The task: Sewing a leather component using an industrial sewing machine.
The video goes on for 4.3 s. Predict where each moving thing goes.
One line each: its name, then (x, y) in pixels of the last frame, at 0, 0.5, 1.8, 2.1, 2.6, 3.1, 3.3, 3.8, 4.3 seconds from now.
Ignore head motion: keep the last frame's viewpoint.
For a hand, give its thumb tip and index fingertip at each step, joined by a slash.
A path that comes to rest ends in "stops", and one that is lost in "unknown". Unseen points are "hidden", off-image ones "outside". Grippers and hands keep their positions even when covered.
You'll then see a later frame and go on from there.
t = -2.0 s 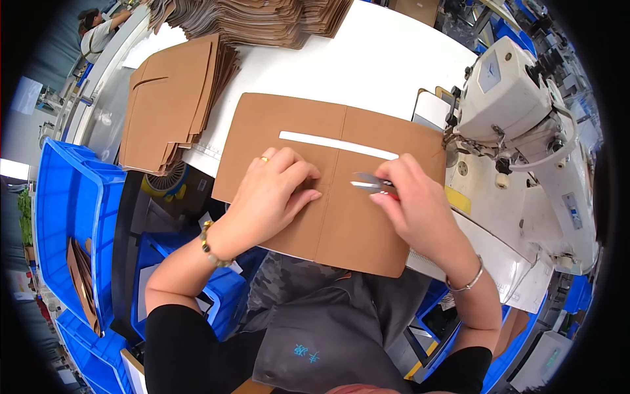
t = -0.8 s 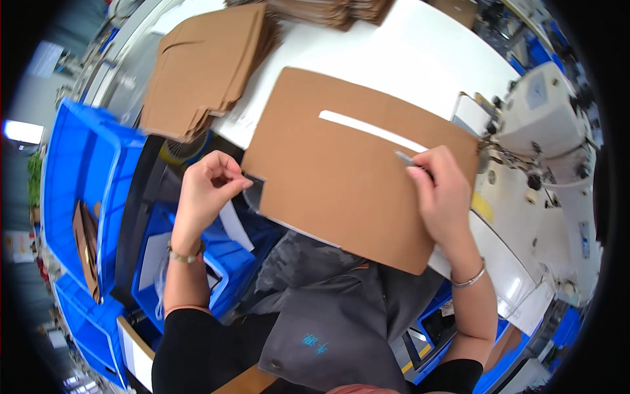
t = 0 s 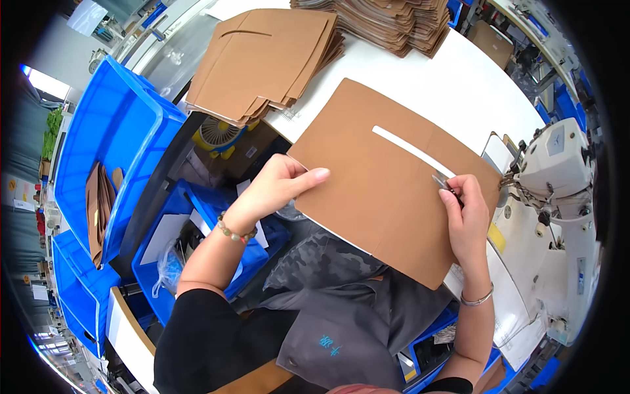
thread snips: (447, 187) (457, 188) (436, 200) (431, 200) (428, 199) (429, 220) (432, 232) (467, 225) (500, 269)
brown slotted leather panel: (394, 179) (296, 43) (343, 48) stops
brown slotted leather panel: hidden hidden outside outside outside outside (438, 87) (436, 144) (480, 190)
left hand: (320, 170)/(323, 179) (182, 15)/(191, 18) outside outside outside outside (427, 148)/(431, 146) (388, 181)/(421, 163) (440, 222)/(470, 206)
right hand: (446, 190)/(451, 189) (454, 193)/(459, 187) (423, 199)/(440, 189) (420, 200)/(436, 191) (420, 199)/(434, 190) (429, 207)/(439, 205) (450, 218)/(457, 203) (481, 228)/(487, 208) (510, 273)/(514, 250)

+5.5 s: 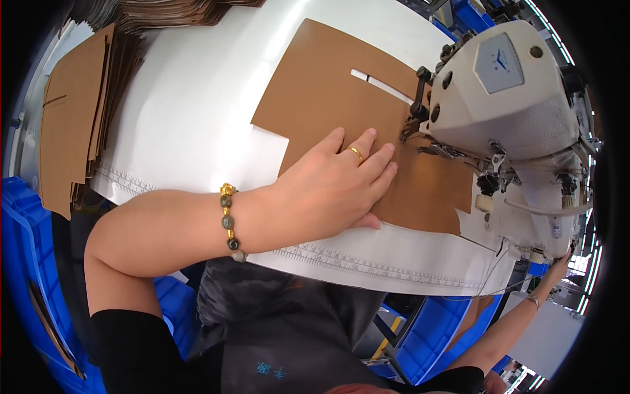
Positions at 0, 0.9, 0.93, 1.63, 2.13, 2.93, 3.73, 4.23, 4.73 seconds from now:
thread snips: hidden hidden hidden hidden hidden (415, 189) (407, 166) (387, 190) (395, 177)
brown slotted leather panel: (379, 128) (381, 132) (381, 132) (381, 133) (383, 132) (387, 149) (387, 150) (387, 151) (382, 147)
left hand: (369, 218)/(387, 164) (372, 218)/(386, 167) (372, 218)/(386, 167) (371, 219)/(387, 167) (369, 217)/(388, 166) (368, 198)/(386, 162) (364, 173)/(377, 157) (361, 189)/(377, 153) (363, 191)/(379, 154)
right hand: (563, 257)/(571, 246) (560, 256)/(561, 254) (561, 257)/(561, 254) (561, 257)/(555, 254) (557, 257)/(554, 252) (425, 170)/(428, 160) (414, 165)/(426, 175) (405, 178)/(394, 148) (411, 181)/(404, 148)

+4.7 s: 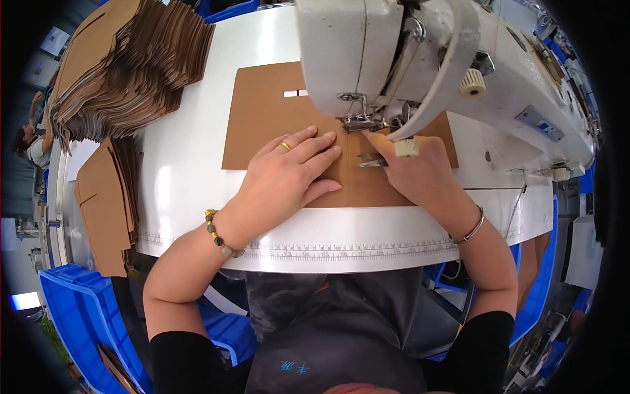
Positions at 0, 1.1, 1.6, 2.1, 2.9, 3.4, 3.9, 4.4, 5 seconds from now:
thread snips: (374, 161) (377, 151) (379, 149) (382, 146) (384, 147) (403, 159) (347, 196) (268, 206) (254, 213)
brown slotted leather panel: (343, 141) (343, 138) (345, 136) (348, 133) (345, 131) (313, 138) (256, 201) (251, 205) (252, 203)
left hand: (334, 186)/(334, 149) (338, 186)/(338, 148) (338, 184)/(340, 143) (339, 184)/(342, 142) (341, 180)/(339, 141) (301, 199)/(304, 158) (245, 232)/(235, 215) (237, 199)/(232, 190) (233, 202)/(231, 189)
right hand: (392, 157)/(369, 131) (386, 142)/(393, 150) (392, 143)/(398, 151) (395, 143)/(400, 148) (392, 141)/(399, 146) (398, 152)/(384, 141) (352, 203)/(348, 188) (275, 218)/(275, 201) (264, 219)/(266, 211)

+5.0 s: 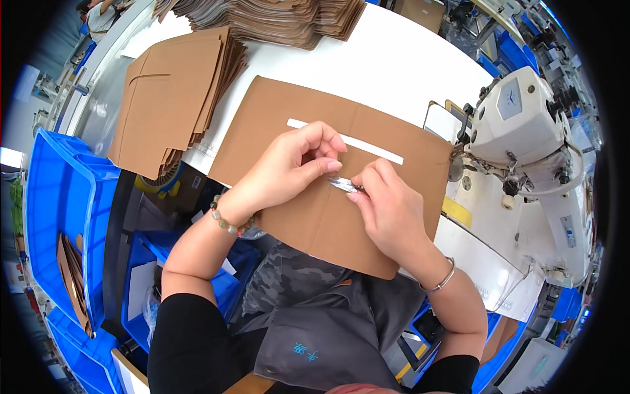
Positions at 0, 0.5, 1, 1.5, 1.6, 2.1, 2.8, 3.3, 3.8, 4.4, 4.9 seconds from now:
thread snips: (348, 185) (383, 163) (385, 159) (388, 160) (392, 165) (391, 178) (421, 228) (440, 227) (437, 230) (406, 216) (459, 223)
brown slotted leather panel: (330, 174) (331, 174) (332, 170) (332, 173) (334, 168) (136, 93) (168, 96) (190, 88) stops
brown slotted leather panel: outside outside outside outside outside outside outside outside outside (379, 136) (396, 174)
left hand: (336, 164)/(340, 153) (239, 213)/(235, 201) (221, 204)/(211, 200) (238, 174)/(250, 188) (257, 159)/(252, 163) (70, 103)/(77, 97) (135, 92)/(137, 98) outside outside (358, 234)/(363, 223) (375, 202)/(394, 158)
right hand: (354, 195)/(361, 189) (386, 169)/(391, 165) (387, 164)/(391, 161) (381, 164)/(390, 160) (377, 169)/(390, 160) (375, 176)/(391, 166) (411, 220)/(426, 222) (427, 215)/(439, 218) (427, 214)/(441, 220) (423, 209)/(425, 187) (469, 218)/(466, 200)

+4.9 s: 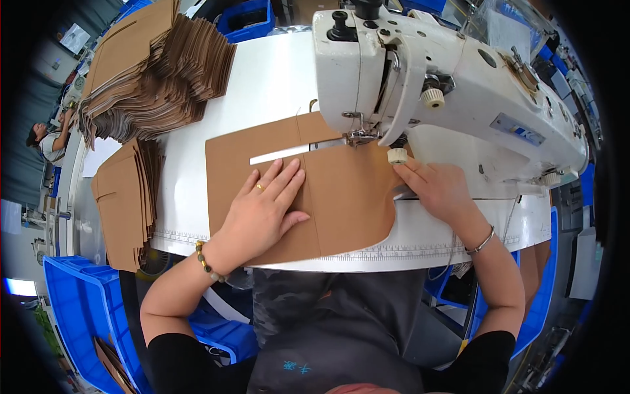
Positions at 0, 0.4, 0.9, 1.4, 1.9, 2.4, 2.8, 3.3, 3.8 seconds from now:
thread snips: (407, 192) (436, 201) (430, 174) (456, 177) (361, 160) (363, 186) (370, 191) (374, 186) hidden
brown slotted leather panel: (307, 185) (336, 179) (333, 166) (333, 163) (345, 173) (346, 163) (347, 160) (340, 144) (341, 140)
left hand: (303, 218)/(301, 172) (327, 205)/(332, 161) (320, 175)/(326, 136) (325, 173)/(331, 147) (333, 178)/(333, 156) (337, 162)/(345, 152) (324, 154)/(331, 147) (346, 191)/(347, 155) (353, 201)/(348, 152)
right hand: (416, 182)/(401, 167) (443, 189)/(429, 176) (442, 164)/(439, 162) (460, 168)/(453, 151) (373, 154)/(379, 152) (362, 177)/(357, 166) (372, 179)/(365, 161) (375, 173)/(364, 153) (554, 155)/(545, 149)

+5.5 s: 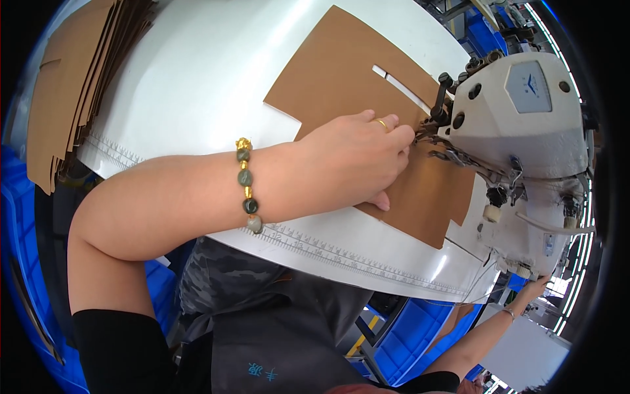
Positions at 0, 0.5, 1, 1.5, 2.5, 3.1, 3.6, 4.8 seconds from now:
thread snips: hidden hidden hidden hidden (404, 191) (391, 200) (395, 197) (397, 200)
brown slotted leather panel: (389, 123) (388, 121) (387, 121) (387, 124) (397, 148) (396, 146) (397, 143) (396, 134)
right hand: (549, 273)/(542, 273) (549, 271)/(545, 272) (549, 272)/(544, 273) (544, 273)/(542, 271) (416, 186)/(417, 144) (398, 194)/(394, 160) (399, 190)/(398, 160) (398, 188)/(397, 157)

